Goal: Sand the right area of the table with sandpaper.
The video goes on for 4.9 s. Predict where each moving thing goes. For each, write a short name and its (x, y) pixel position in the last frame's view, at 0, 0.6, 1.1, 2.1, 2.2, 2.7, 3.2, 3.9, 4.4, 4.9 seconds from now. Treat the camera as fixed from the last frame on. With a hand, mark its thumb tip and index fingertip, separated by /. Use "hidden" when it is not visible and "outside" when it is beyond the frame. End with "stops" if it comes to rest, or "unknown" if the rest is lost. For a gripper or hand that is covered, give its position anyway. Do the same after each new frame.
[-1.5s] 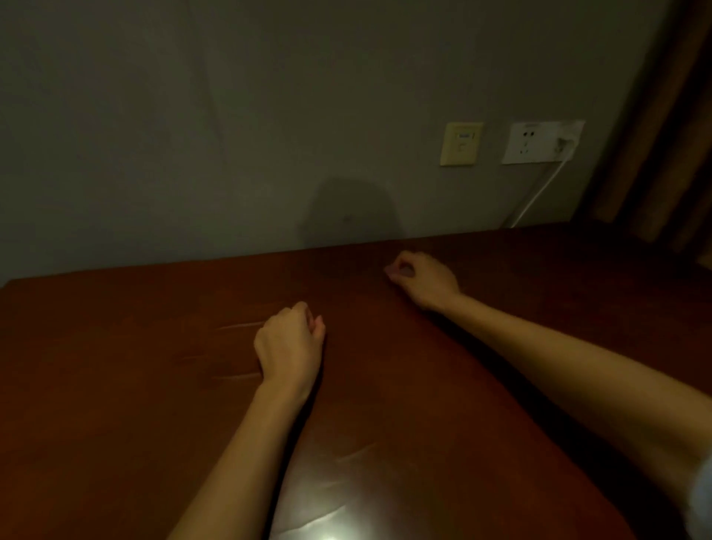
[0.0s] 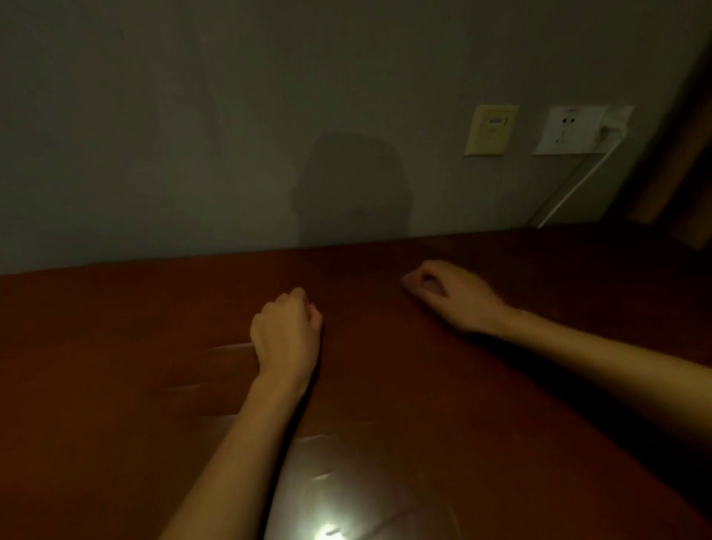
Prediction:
purple cloth: (421, 284) (350, 275) (439, 229) (413, 246) (415, 269) (463, 227) (496, 229) (508, 234) (560, 282) (571, 362)
left hand: (308, 302)/(305, 314) (309, 299)/(305, 308) (313, 296)/(307, 307) (358, 287)/(349, 302) (382, 287)/(374, 299) (385, 283)/(376, 296) (389, 283)/(380, 296) (384, 282)/(375, 295) (412, 306)/(402, 320) (440, 335)/(431, 353)
right hand: (411, 286)/(412, 285) (347, 279)/(351, 276) (440, 229)/(446, 229) (409, 244)/(412, 247) (411, 273)/(414, 272) (462, 227)/(467, 228) (488, 227)/(493, 235) (503, 231)/(509, 236) (548, 283)/(553, 287) (563, 371)/(566, 366)

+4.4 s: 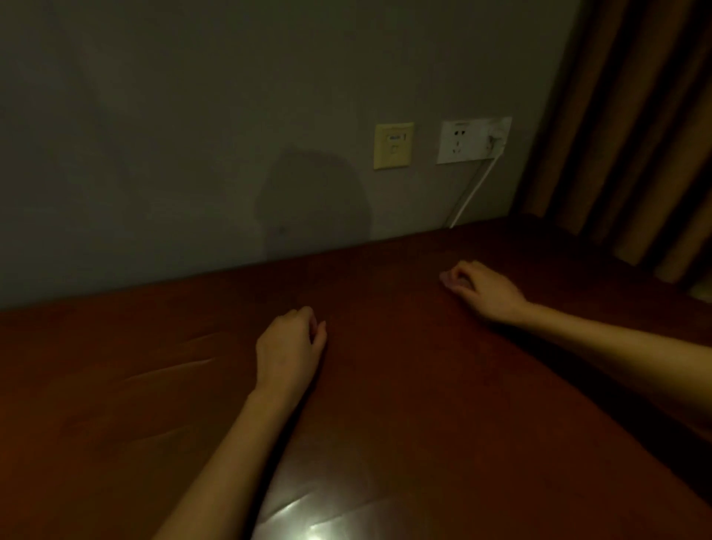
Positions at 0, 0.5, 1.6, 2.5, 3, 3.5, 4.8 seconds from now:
purple cloth: (455, 279) (453, 351) (451, 423) (648, 425) outside outside outside
left hand: (321, 318)/(312, 333) (341, 343)/(334, 360) (406, 380)/(396, 376) (449, 416)/(441, 413) (462, 430)/(450, 429) (460, 437)/(449, 435) (561, 427)/(551, 434)
right hand: (445, 282)/(451, 285) (448, 360)/(449, 355) (441, 434)/(447, 428) (628, 427)/(634, 424) outside outside outside

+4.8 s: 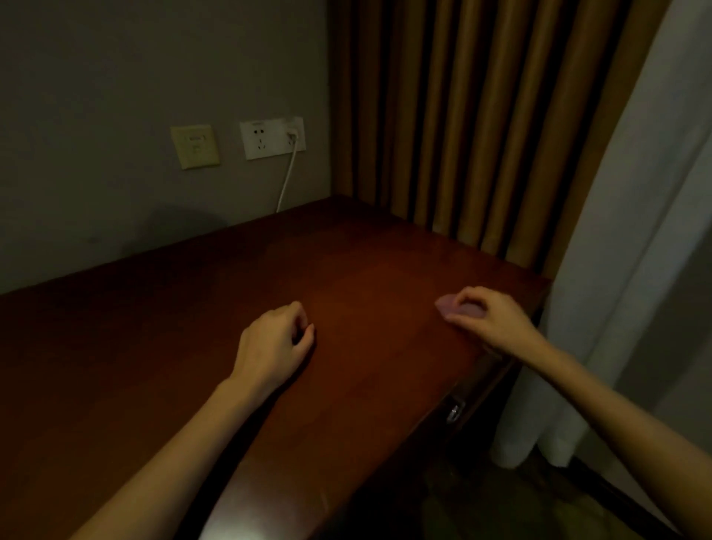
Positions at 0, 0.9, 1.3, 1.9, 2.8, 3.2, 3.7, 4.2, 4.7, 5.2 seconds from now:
purple cloth: (458, 308) (390, 337) (429, 281) (383, 263) (364, 282) (297, 264) (336, 225) (334, 228) (308, 240) (234, 251)
left hand: (313, 322)/(305, 328) (311, 320)/(303, 324) (314, 323)/(306, 327) (308, 314)/(300, 319) (273, 298)/(267, 303) (268, 294)/(262, 298) (222, 288)/(216, 298) (201, 266)/(194, 273) (199, 267)/(194, 275) (198, 261)/(192, 268)
right hand: (444, 321)/(451, 313) (379, 347)/(389, 339) (417, 284)/(423, 280) (372, 268)/(377, 266) (355, 289)/(361, 288) (290, 266)/(296, 265) (329, 224)/(339, 226) (325, 227)/(332, 230) (301, 245)/(304, 245) (229, 253)/(234, 253)

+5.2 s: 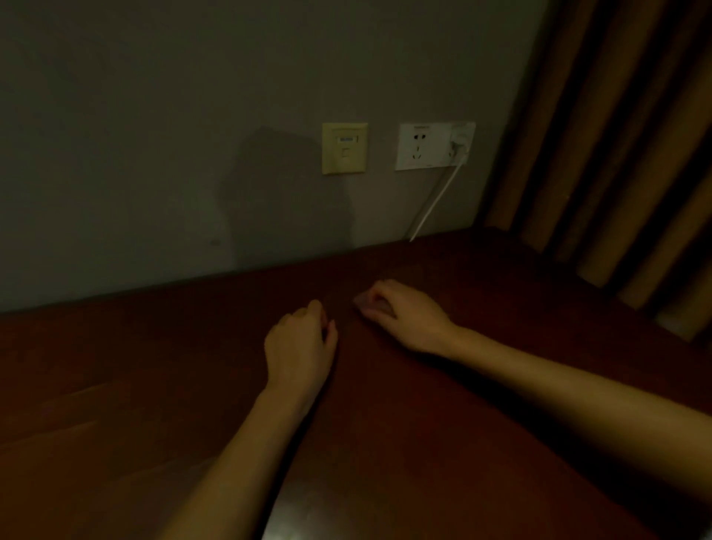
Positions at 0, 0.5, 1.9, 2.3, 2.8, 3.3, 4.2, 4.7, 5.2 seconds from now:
purple cloth: (372, 303) (396, 241) (439, 227) (501, 246) (470, 254) (441, 230) (501, 268) (459, 297) (453, 303)
left hand: (330, 315)/(321, 322) (331, 312)/(324, 320) (417, 284)/(408, 288) (418, 286)/(408, 293) (416, 285)/(406, 292) (414, 284)/(406, 291) stops
right hand: (366, 306)/(369, 303) (399, 243)/(406, 245) (439, 225)/(439, 231) (492, 246)/(491, 248) (465, 258)/(464, 257) (435, 234)/(436, 238) (493, 274)/(492, 272) (457, 307)/(452, 300) (450, 309)/(448, 299)

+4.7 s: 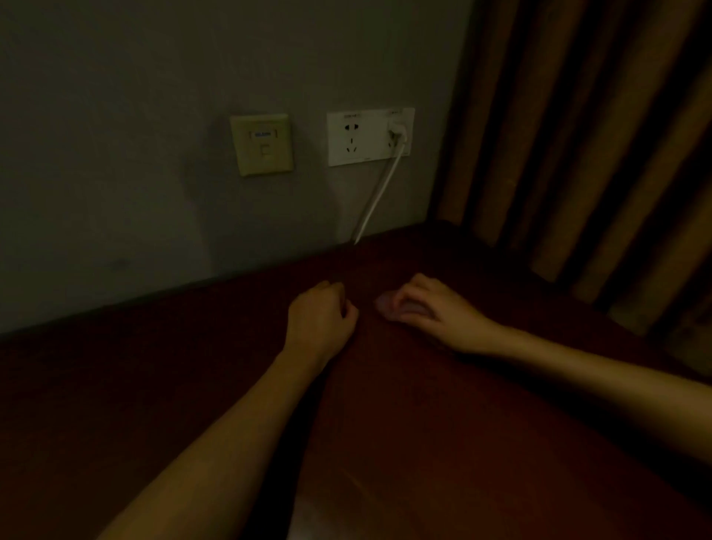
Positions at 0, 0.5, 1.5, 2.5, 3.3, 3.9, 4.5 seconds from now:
purple cloth: (398, 306) (393, 313) (470, 253) (547, 279) (494, 416) (562, 444) (682, 409)
left hand: (349, 299)/(338, 307) (343, 296)/(333, 306) (376, 309)/(366, 321) (400, 345)/(387, 357) (385, 399)/(372, 413) (376, 410)/(366, 431) (496, 437)/(487, 458)
right hand: (395, 318)/(392, 309) (388, 321)/(387, 309) (455, 260)/(457, 260) (527, 284)/(529, 286) (489, 440)/(487, 424) (554, 465)/(554, 450) (657, 420)/(657, 409)

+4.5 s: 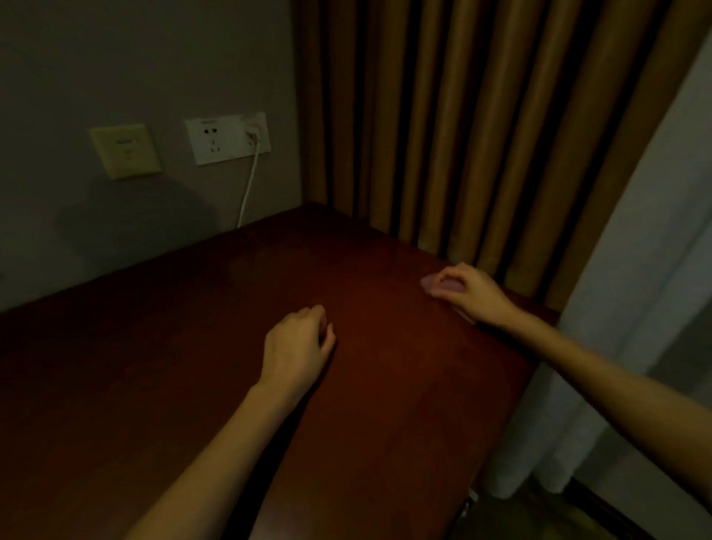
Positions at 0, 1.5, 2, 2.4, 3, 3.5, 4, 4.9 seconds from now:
purple cloth: (442, 285) (376, 301) (393, 332) (472, 314) (472, 287) (519, 290) (513, 336) outside
left hand: (328, 320)/(322, 333) (325, 321)/(316, 333) (349, 337)/(338, 349) (374, 359)/(364, 373) (372, 363)/(364, 379) (375, 360)/(364, 376) (371, 377)/(359, 395) outside
right hand: (430, 295)/(433, 289) (371, 315)/(373, 305) (383, 339)/(383, 330) (455, 320)/(459, 318) (458, 292)/(462, 289) (504, 296)/(510, 294) (492, 338)/(500, 334) outside

